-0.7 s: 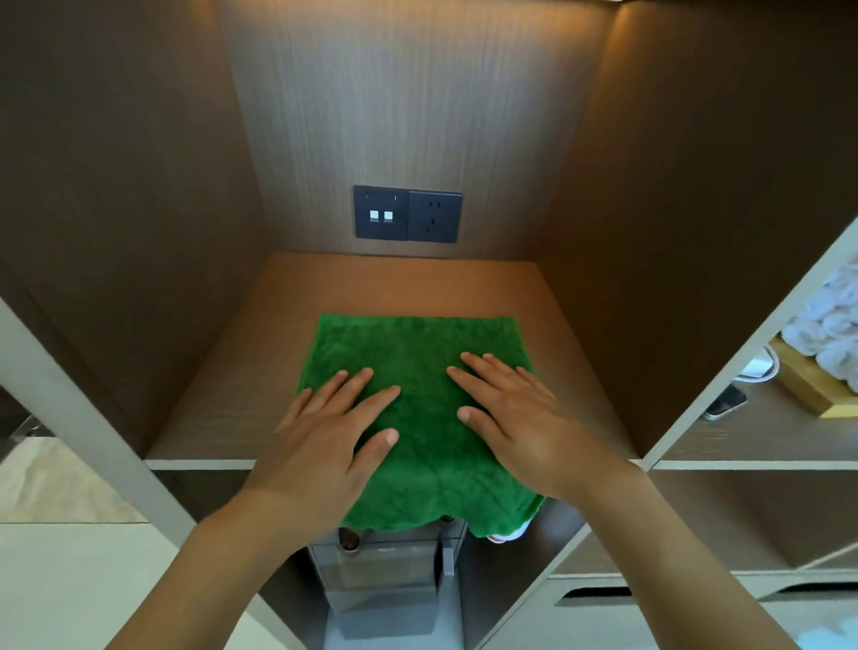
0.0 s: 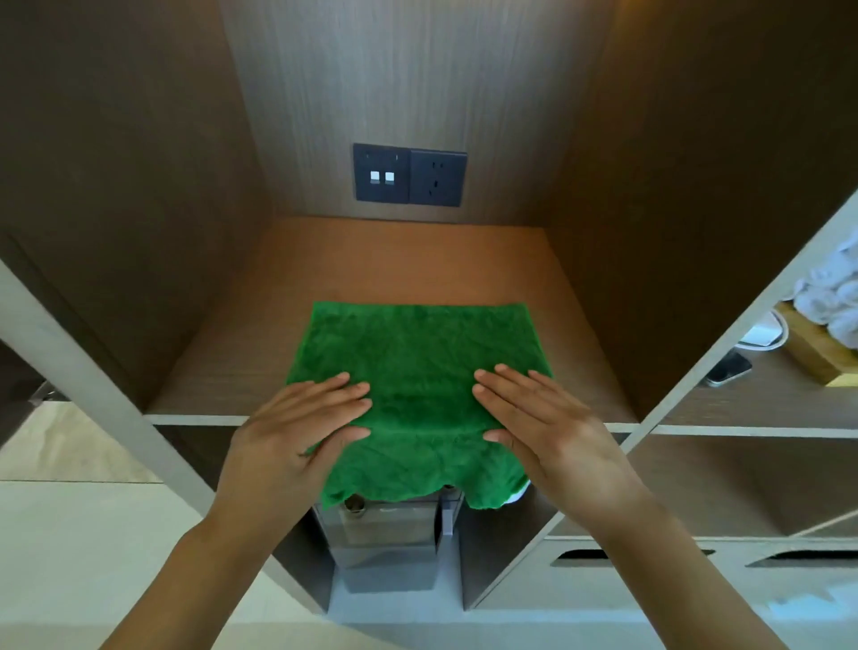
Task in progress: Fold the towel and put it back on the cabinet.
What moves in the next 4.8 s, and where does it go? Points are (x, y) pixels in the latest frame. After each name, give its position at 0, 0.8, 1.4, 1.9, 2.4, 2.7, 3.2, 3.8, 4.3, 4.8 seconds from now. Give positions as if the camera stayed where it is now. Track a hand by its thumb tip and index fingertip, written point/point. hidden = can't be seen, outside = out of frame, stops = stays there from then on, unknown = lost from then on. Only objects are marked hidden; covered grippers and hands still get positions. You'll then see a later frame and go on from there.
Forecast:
green towel: (421, 395) (416, 371) (426, 374) (450, 394) (434, 395) (438, 398) (429, 399) (426, 395) (429, 357) (424, 332)
left hand: (365, 430)/(369, 401) (348, 312)/(364, 292) (385, 348)/(398, 346) (420, 382)/(431, 353) (413, 399)/(422, 373) (412, 391)/(410, 384) (395, 380)/(405, 362) (392, 436)/(403, 401) (384, 295)/(390, 257) (375, 375)/(407, 354)
right hand: (490, 426)/(479, 387) (494, 310)/(487, 284) (480, 319)/(450, 302) (505, 370)/(473, 351) (478, 394)/(459, 369) (467, 337)/(457, 325) (459, 341)/(442, 305) (473, 424)/(463, 392) (499, 298)/(487, 275) (472, 376)/(452, 358)

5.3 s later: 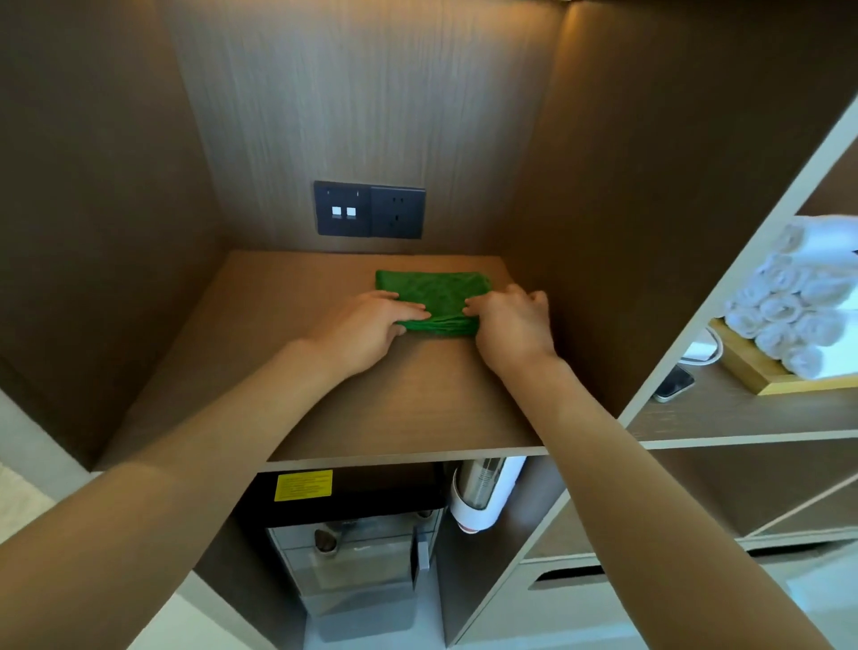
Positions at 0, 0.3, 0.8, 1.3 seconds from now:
green towel: (433, 299) (443, 291) (465, 272) (470, 274)
left hand: (399, 327)/(425, 311) (421, 343)/(425, 309) (454, 325)/(448, 292) (435, 331)/(435, 307)
right hand: (491, 312)/(467, 306) (461, 328)/(456, 299) (452, 319)/(468, 288) (461, 321)/(466, 297)

